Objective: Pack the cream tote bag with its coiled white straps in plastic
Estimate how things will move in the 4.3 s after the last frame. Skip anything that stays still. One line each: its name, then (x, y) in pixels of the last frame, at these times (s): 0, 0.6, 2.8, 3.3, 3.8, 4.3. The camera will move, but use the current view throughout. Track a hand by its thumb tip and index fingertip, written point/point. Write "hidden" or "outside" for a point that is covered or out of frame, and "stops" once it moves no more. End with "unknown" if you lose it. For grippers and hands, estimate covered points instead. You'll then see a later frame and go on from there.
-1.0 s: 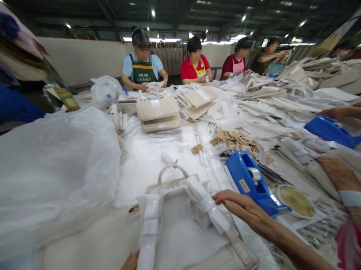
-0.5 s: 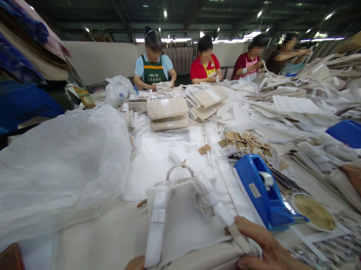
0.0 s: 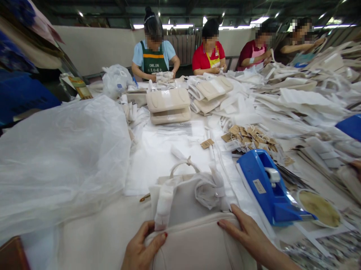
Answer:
cream tote bag with coiled white straps: (192, 229) (192, 233) (194, 198) (195, 204) (197, 203) (195, 196)
right hand: (222, 219)/(223, 215) (203, 238)/(194, 227) (300, 251)/(286, 234) (321, 211)/(309, 204) (349, 231)/(337, 224) (236, 183)/(231, 180)

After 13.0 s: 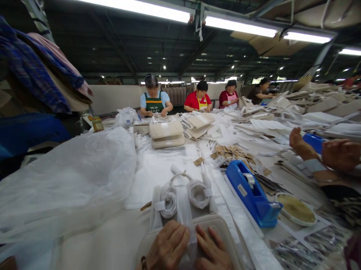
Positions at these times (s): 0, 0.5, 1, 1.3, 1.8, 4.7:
cream tote bag with coiled white straps: (185, 232) (184, 232) (187, 250) (188, 252) (187, 250) (189, 256)
translucent plastic strip: (185, 218) (185, 216) (188, 232) (189, 236) (188, 237) (189, 253)
left hand: (181, 245)/(191, 232) (184, 247)/(192, 238) (188, 267)/(196, 254) outside/(198, 261) outside/(194, 265) outside/(197, 269)
right hand: (200, 260)/(200, 265) (194, 266)/(198, 265) outside outside outside outside

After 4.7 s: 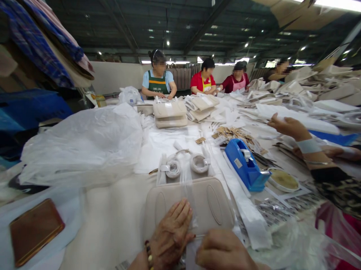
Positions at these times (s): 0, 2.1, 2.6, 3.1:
cream tote bag with coiled white straps: (189, 204) hidden hidden (189, 194)
translucent plastic strip: (189, 199) hidden hidden (189, 186)
right hand: (201, 253)/(194, 258) (269, 160)/(267, 167) (277, 184)/(276, 193) (239, 201)/(244, 209)

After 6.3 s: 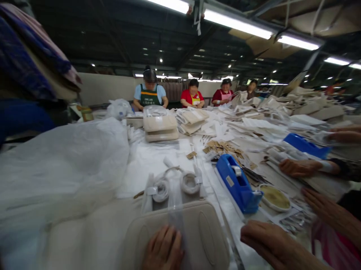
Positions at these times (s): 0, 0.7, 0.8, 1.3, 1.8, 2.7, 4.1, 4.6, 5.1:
cream tote bag with coiled white straps: hidden (173, 231) (173, 230) (174, 226) (175, 231) (170, 221) (179, 203) (179, 198) (177, 200)
translucent plastic strip: hidden (177, 222) (177, 221) (176, 217) (176, 215) (174, 216) hidden hidden hidden
right hand: (241, 238)/(244, 249) (178, 218)/(175, 210) (179, 220)/(175, 209) (177, 213)/(178, 206) (179, 218)/(171, 221) unknown

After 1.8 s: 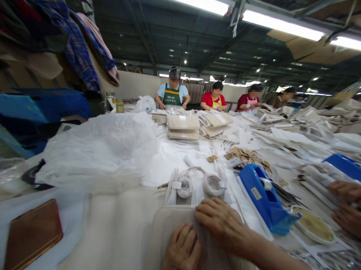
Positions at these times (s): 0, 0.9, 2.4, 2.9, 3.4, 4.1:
cream tote bag with coiled white straps: (200, 229) (193, 218) (203, 203) (202, 198) (200, 199) (197, 225)
left hand: (199, 244)/(200, 239) (181, 180)/(176, 182) (229, 181)/(215, 173) (225, 178)/(216, 176) (224, 182)/(216, 178) (163, 217)/(156, 201)

